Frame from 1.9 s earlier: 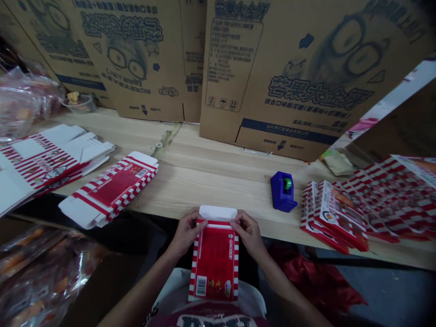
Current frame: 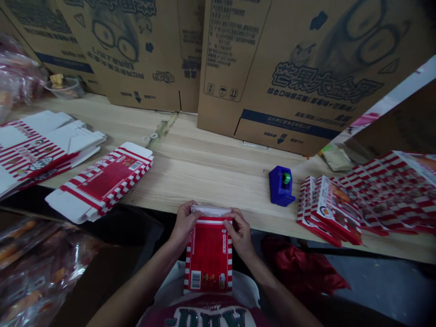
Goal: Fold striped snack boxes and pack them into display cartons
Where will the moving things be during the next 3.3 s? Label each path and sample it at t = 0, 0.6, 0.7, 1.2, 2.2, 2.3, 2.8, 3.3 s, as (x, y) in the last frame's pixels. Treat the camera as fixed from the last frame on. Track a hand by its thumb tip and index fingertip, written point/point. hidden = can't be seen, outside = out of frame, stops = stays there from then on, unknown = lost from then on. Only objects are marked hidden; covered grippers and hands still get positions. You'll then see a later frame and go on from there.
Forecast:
red striped snack box: (208, 253) (207, 255) (208, 255) (207, 256) (210, 257) (214, 258) (223, 254) (225, 256)
left hand: (207, 210)/(198, 212) (198, 216)/(199, 219) (200, 216)/(201, 218) (200, 215)/(198, 218) (209, 224)/(207, 221) (211, 224)/(208, 223) (215, 219)/(211, 217) (215, 220)/(211, 214)
right hand: (227, 219)/(225, 221) (226, 219)/(224, 221) (223, 221)/(225, 219) (222, 213)/(223, 217) (225, 224)/(224, 217) (226, 224)/(224, 222) (293, 190)/(292, 195) (294, 202)/(288, 205)

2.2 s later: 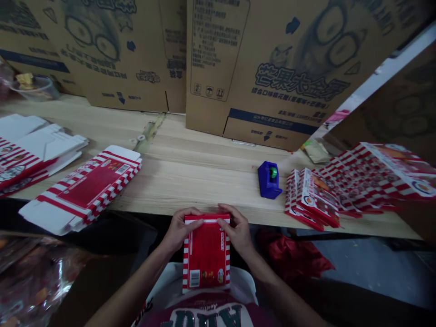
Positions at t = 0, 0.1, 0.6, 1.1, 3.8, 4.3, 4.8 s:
red striped snack box: (206, 253) (209, 254) (213, 248) (214, 249) (333, 195) stops
red striped snack box: (87, 186) (87, 186) (87, 186) (87, 186) (93, 181) (91, 179) (126, 191)
left hand: (204, 222)/(202, 219) (205, 222)/(202, 221) (209, 217)/(205, 215) (209, 218)/(205, 212) (123, 188)/(99, 158) (123, 189)/(95, 156) (139, 200)/(118, 167)
right hand: (220, 220)/(218, 214) (220, 220)/(218, 219) (281, 183)/(280, 188) (282, 194)/(277, 197) (196, 186)/(195, 183) (96, 153)/(105, 151) (147, 194)/(149, 182)

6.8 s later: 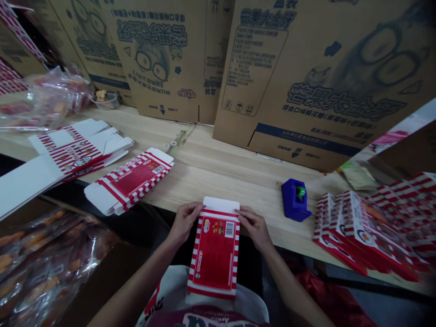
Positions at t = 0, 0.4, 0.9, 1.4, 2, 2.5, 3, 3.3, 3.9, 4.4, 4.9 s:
red striped snack box: (215, 250) (214, 256) (214, 258) (216, 256) (215, 256) (217, 260) (217, 259) (213, 262) (217, 246) (207, 237) (189, 239)
left hand: (204, 209)/(206, 208) (205, 215)/(206, 211) (210, 220)/(212, 215) (212, 218)/(213, 215) (201, 211)/(204, 211) (210, 221)/(210, 221) (211, 221)/(211, 225) (209, 222)/(210, 221) (217, 210)/(213, 204) (228, 202)/(226, 202) (205, 211)/(206, 211)
right hand: (238, 217)/(235, 211) (235, 222)/(233, 218) (233, 222)/(233, 215) (239, 220)/(236, 218) (232, 232)/(231, 214) (238, 224)/(236, 221) (239, 227)/(237, 227) (240, 236)/(238, 222) (312, 210)/(305, 212) (291, 215)/(287, 219) (210, 217)/(210, 212)

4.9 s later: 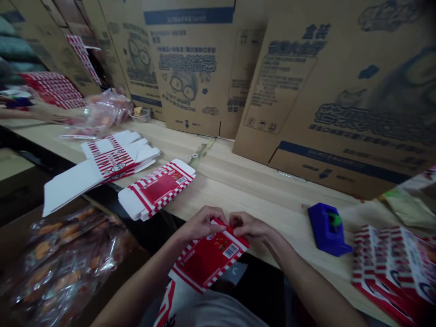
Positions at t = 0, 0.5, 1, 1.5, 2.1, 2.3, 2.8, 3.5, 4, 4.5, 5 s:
red striped snack box: (208, 256) (214, 191) (208, 165) stops
red striped snack box: (159, 186) (159, 186) (163, 187) (159, 186) (216, 245) (235, 267) (251, 280) (249, 293) (253, 290) (259, 295) (268, 299)
left hand: (228, 230)/(228, 230) (174, 194)/(170, 183) (174, 197)/(160, 177) (170, 199)/(159, 170) (214, 245)/(208, 219) (228, 244)/(230, 248) (244, 244)/(245, 225) (243, 239)/(247, 238) (247, 242)/(246, 243) (245, 251)/(245, 247) (251, 245)/(251, 244)
right hand: (232, 236)/(231, 230) (213, 172)/(213, 175) (184, 155)/(185, 155) (172, 164)/(174, 166) (234, 237)/(232, 227) (256, 249)/(252, 245) (278, 255)/(278, 240) (274, 261)/(275, 263) (272, 256)/(272, 254) (276, 271)/(269, 264) (343, 236)/(343, 241)

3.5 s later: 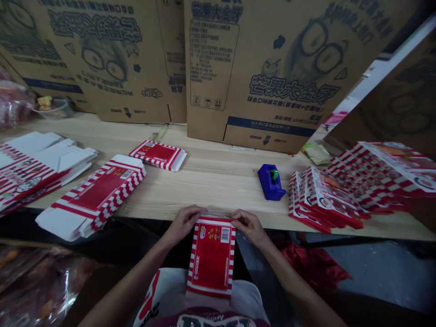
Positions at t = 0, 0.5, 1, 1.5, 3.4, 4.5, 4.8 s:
red striped snack box: (212, 257) (213, 254) (214, 256) (215, 254) (166, 150) (158, 149) (158, 149)
red striped snack box: (95, 193) (95, 193) (95, 193) (95, 193) (95, 193) (96, 185) (143, 182)
left hand: (204, 214)/(208, 212) (207, 215)/(207, 216) (208, 223)/(208, 220) (211, 217)/(213, 215) (121, 182)/(96, 166) (101, 191)/(65, 163) (126, 202)/(101, 170)
right hand: (233, 222)/(235, 223) (230, 219)/(231, 217) (234, 229)/(229, 226) (280, 184)/(281, 188) (163, 137)/(168, 145) (91, 143)/(96, 147) (138, 192)/(149, 170)

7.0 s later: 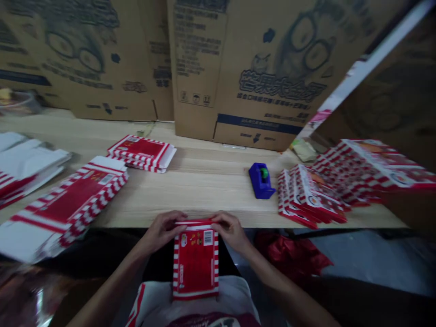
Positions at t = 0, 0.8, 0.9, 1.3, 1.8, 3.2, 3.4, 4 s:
red striped snack box: (196, 259) (198, 249) (192, 241) (177, 246) (164, 259) (137, 143) stops
red striped snack box: (68, 202) (68, 202) (68, 202) (68, 202) (68, 202) (75, 198) (61, 188) (158, 195)
left hand: (185, 226)/(186, 225) (189, 210)/(190, 209) (190, 200)/(189, 199) (196, 200)/(196, 202) (180, 214)/(182, 217) (94, 202)/(54, 177) (73, 201)/(28, 167) (154, 218)/(127, 190)
right hand: (211, 225)/(210, 225) (274, 188)/(270, 191) (272, 193)/(267, 196) (255, 197)/(253, 202) (189, 223)/(189, 219) (69, 158)/(77, 162) (63, 155)/(78, 156) (167, 203)/(184, 175)

